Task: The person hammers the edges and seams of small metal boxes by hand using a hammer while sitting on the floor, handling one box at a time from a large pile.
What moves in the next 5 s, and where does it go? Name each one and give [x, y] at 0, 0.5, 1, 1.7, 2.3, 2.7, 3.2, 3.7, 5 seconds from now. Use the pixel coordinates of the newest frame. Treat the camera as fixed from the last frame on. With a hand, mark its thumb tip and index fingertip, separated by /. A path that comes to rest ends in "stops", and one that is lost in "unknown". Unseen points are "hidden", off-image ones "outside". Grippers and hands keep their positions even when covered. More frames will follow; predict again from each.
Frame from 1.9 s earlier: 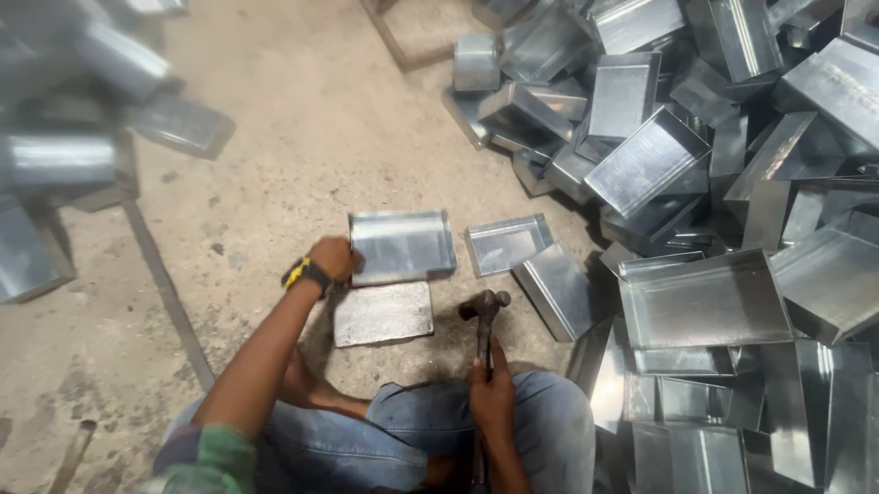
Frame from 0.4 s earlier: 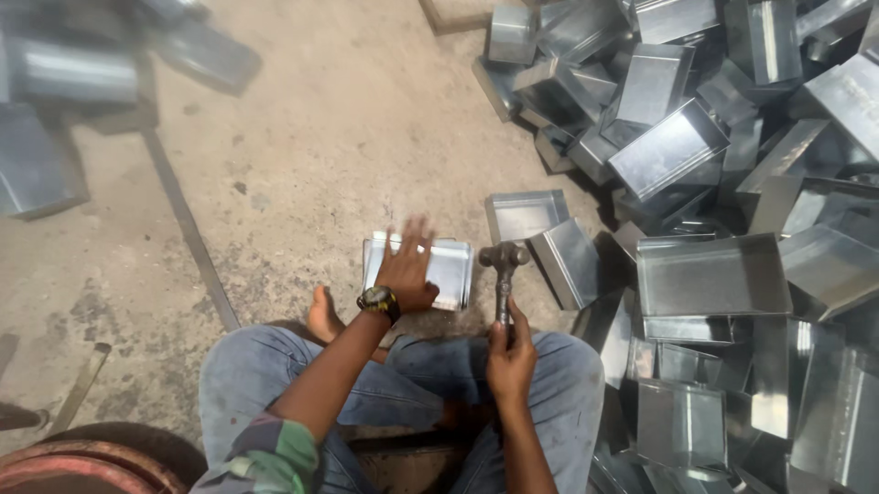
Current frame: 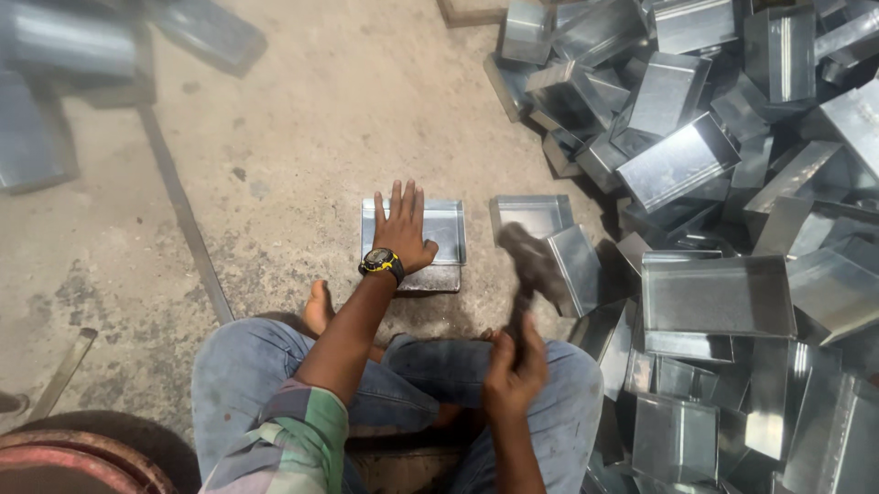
ball-peen hammer: [526, 291] [546, 285] [522, 283] [515, 278] [528, 296] [452, 274] [571, 278] [521, 256] [503, 279]
shallow sheet-metal box: [415, 232] [422, 267] [413, 265] [410, 251] [456, 246] [461, 241] [418, 249] [428, 240] [400, 252]
left hand: [430, 245]/[415, 188] [435, 280]/[429, 220] [411, 235]/[416, 226] [421, 254]/[417, 229] [397, 250]/[390, 231] [405, 254]/[395, 236] [404, 236]/[405, 227] [388, 244]/[378, 214] [399, 244]/[399, 229]
right hand: [505, 336]/[525, 311] [517, 334]/[538, 309] [510, 324]/[527, 298] [499, 322]/[517, 294] [487, 336]/[518, 316] [451, 321]/[465, 295] [530, 340]/[562, 312] [513, 304]/[531, 275] [490, 321]/[505, 294]

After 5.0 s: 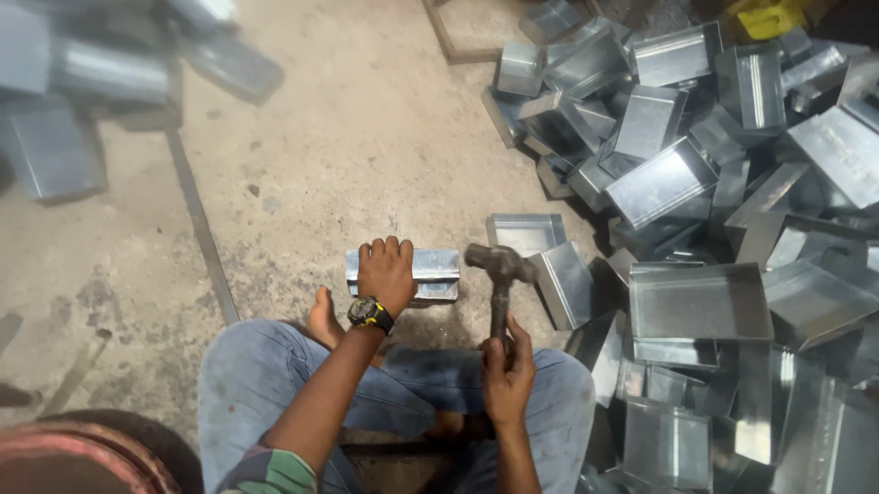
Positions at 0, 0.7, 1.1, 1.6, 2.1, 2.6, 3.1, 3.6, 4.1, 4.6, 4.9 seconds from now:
ball-peen hammer: [500, 295] [498, 290] [543, 281] [483, 237] [427, 233] [379, 272] [459, 253] [420, 253] [445, 259] [452, 229] [448, 254]
shallow sheet-metal box: [402, 270] [422, 262] [457, 254] [456, 248] [416, 266] [427, 260] [428, 272] [425, 269] [443, 251] [454, 245] [445, 243]
left hand: [402, 263]/[402, 249] [370, 275]/[351, 247] [403, 279]/[392, 253] [398, 267]/[392, 248] [375, 272]/[376, 278] [381, 277]/[382, 284] [381, 279]/[385, 286] [383, 271]/[388, 281] [396, 259]/[394, 259] [404, 271]/[395, 250] [400, 269]/[394, 248]
right hand: [488, 334]/[501, 309] [486, 337]/[506, 307] [495, 318]/[471, 283] [470, 294]/[485, 258] [439, 287]/[447, 250] [398, 308]/[395, 279] [436, 310]/[454, 279] [418, 302]/[426, 275] [440, 313]/[456, 280] [444, 288]/[455, 264] [456, 312]/[460, 283]

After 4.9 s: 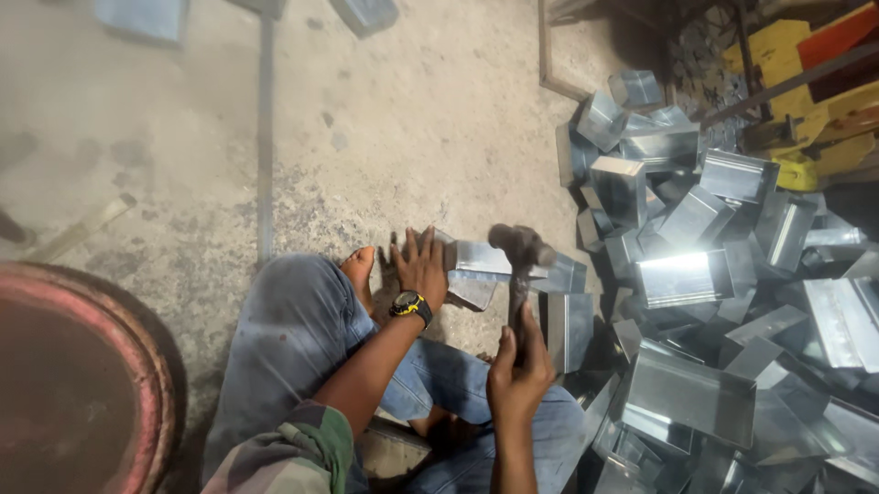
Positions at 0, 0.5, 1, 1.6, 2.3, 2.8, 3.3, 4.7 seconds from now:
ball-peen hammer: [519, 279] [493, 291] [537, 307] [563, 345] [538, 338] [543, 335] [569, 368] [474, 357]
shallow sheet-metal box: [488, 259] [494, 263] [458, 237] hidden hidden hidden hidden hidden
shallow sheet-metal box: [560, 273] [560, 273] [560, 273] [560, 273] [521, 263] [521, 265] [501, 271] [457, 259]
left hand: [435, 267]/[436, 244] [431, 261]/[433, 242] [425, 255]/[420, 256] [453, 204]/[458, 176] [483, 279]/[480, 279] [467, 296]/[471, 292] [519, 229]/[511, 229] [416, 219]/[413, 219]
right hand: [507, 334]/[521, 310] [483, 338]/[498, 315] [515, 344]/[538, 327] [533, 372]/[550, 362] [510, 361]/[535, 355] [523, 360]/[542, 348] [542, 385]/[564, 377] [466, 370]/[478, 358]

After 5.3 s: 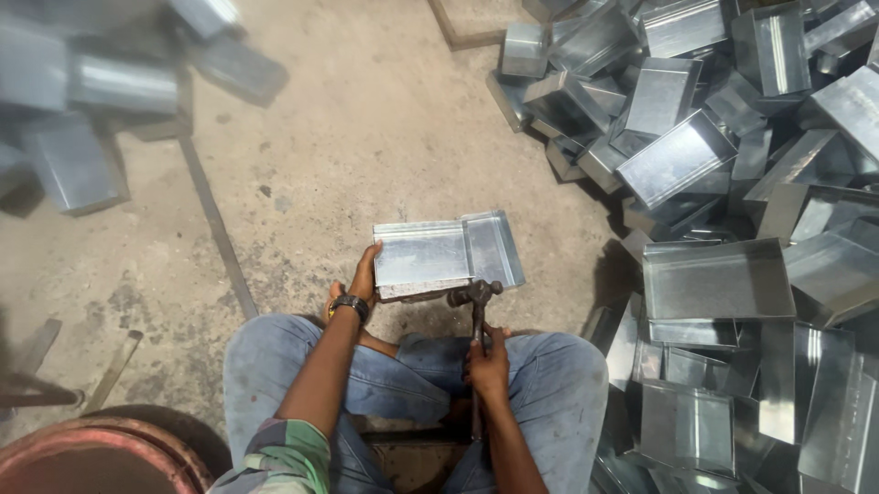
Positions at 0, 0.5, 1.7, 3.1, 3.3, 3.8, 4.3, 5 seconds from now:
ball-peen hammer: [478, 327] [523, 288] [508, 281] [479, 258] [497, 257] [507, 245] [509, 241] [490, 259]
left hand: [379, 244]/[386, 246] [437, 254]/[408, 214] [424, 265]/[415, 233] [437, 288]/[415, 238] [419, 245]/[418, 233] [437, 255]/[428, 229] [428, 253]/[423, 231] [425, 251]/[425, 229]
right hand: [474, 341]/[482, 323] [509, 337]/[530, 309] [500, 317]/[512, 296] [484, 297]/[494, 269] [499, 296]/[509, 274] [508, 294]/[520, 267] [511, 286]/[519, 258] [492, 296]/[500, 274]

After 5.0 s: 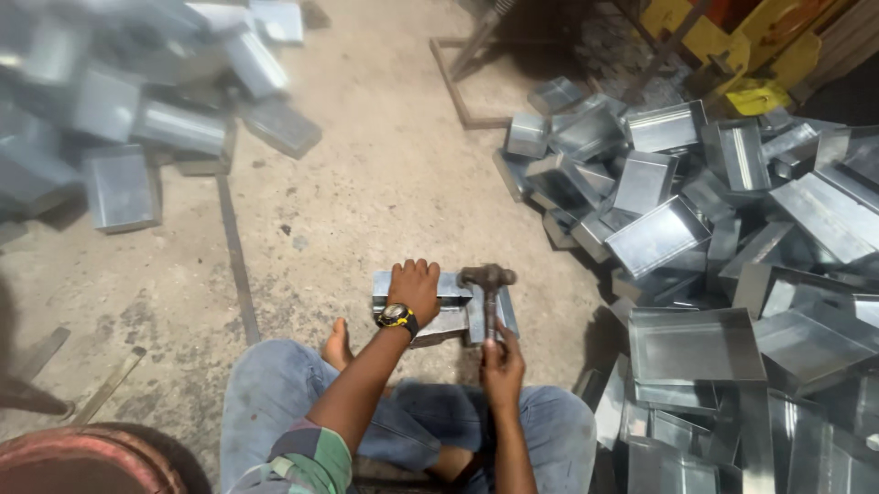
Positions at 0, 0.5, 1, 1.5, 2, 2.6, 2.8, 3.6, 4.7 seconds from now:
ball-peen hammer: [490, 305] [504, 312] [478, 304] [522, 283] [505, 308] [650, 342] [574, 322] [492, 308] [514, 326]
shallow sheet-metal box: [423, 288] [456, 294] [451, 294] [440, 293] [438, 295] [411, 293] [411, 294] [406, 293] hidden
left hand: [430, 294]/[432, 273] [408, 313]/[399, 293] [412, 308]/[402, 283] [433, 286]/[437, 271] [412, 296]/[408, 262] [416, 294]/[420, 283] [415, 292]/[418, 284] [407, 298]/[412, 284] [378, 269]/[381, 281]
right hand: [491, 340]/[499, 320] [490, 358]/[508, 329] [470, 353]/[487, 325] [518, 341]/[532, 308] [507, 357]/[518, 327] [577, 374]/[630, 362] [524, 349]/[548, 329] [493, 347]/[502, 326] [498, 341]/[515, 326]

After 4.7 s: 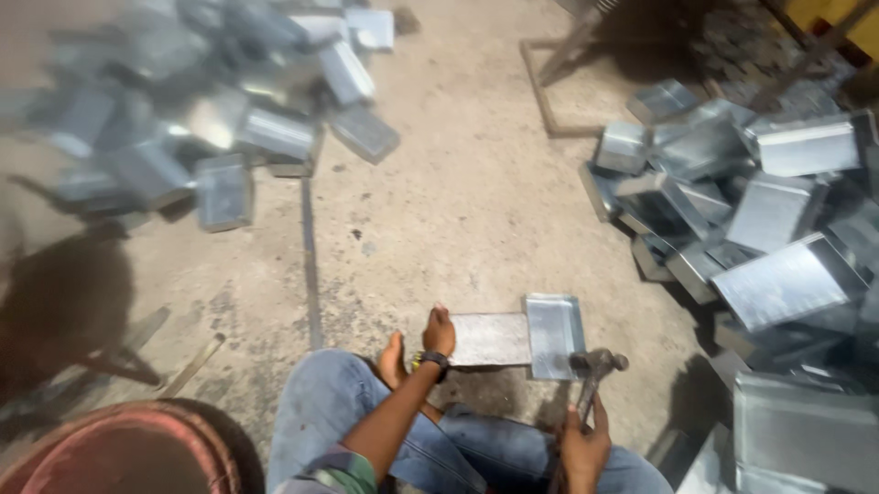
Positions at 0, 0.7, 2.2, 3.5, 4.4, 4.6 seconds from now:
ball-peen hammer: [591, 387] [585, 407] [573, 384] [616, 389] [579, 375] [575, 381]
shallow sheet-metal box: [555, 335] [568, 342] [509, 328] [504, 359] [497, 338] [492, 344]
left hand: [447, 295]/[448, 305] [535, 390]/[534, 375] [511, 321]/[498, 279] [514, 363]/[507, 303] [508, 354]/[496, 311] [508, 358]/[494, 313]
right hand: [569, 402]/[592, 387] [561, 416]/[592, 408] [570, 430]/[586, 405] [593, 436]/[618, 414] [570, 425]/[592, 400] [570, 429]/[590, 403]

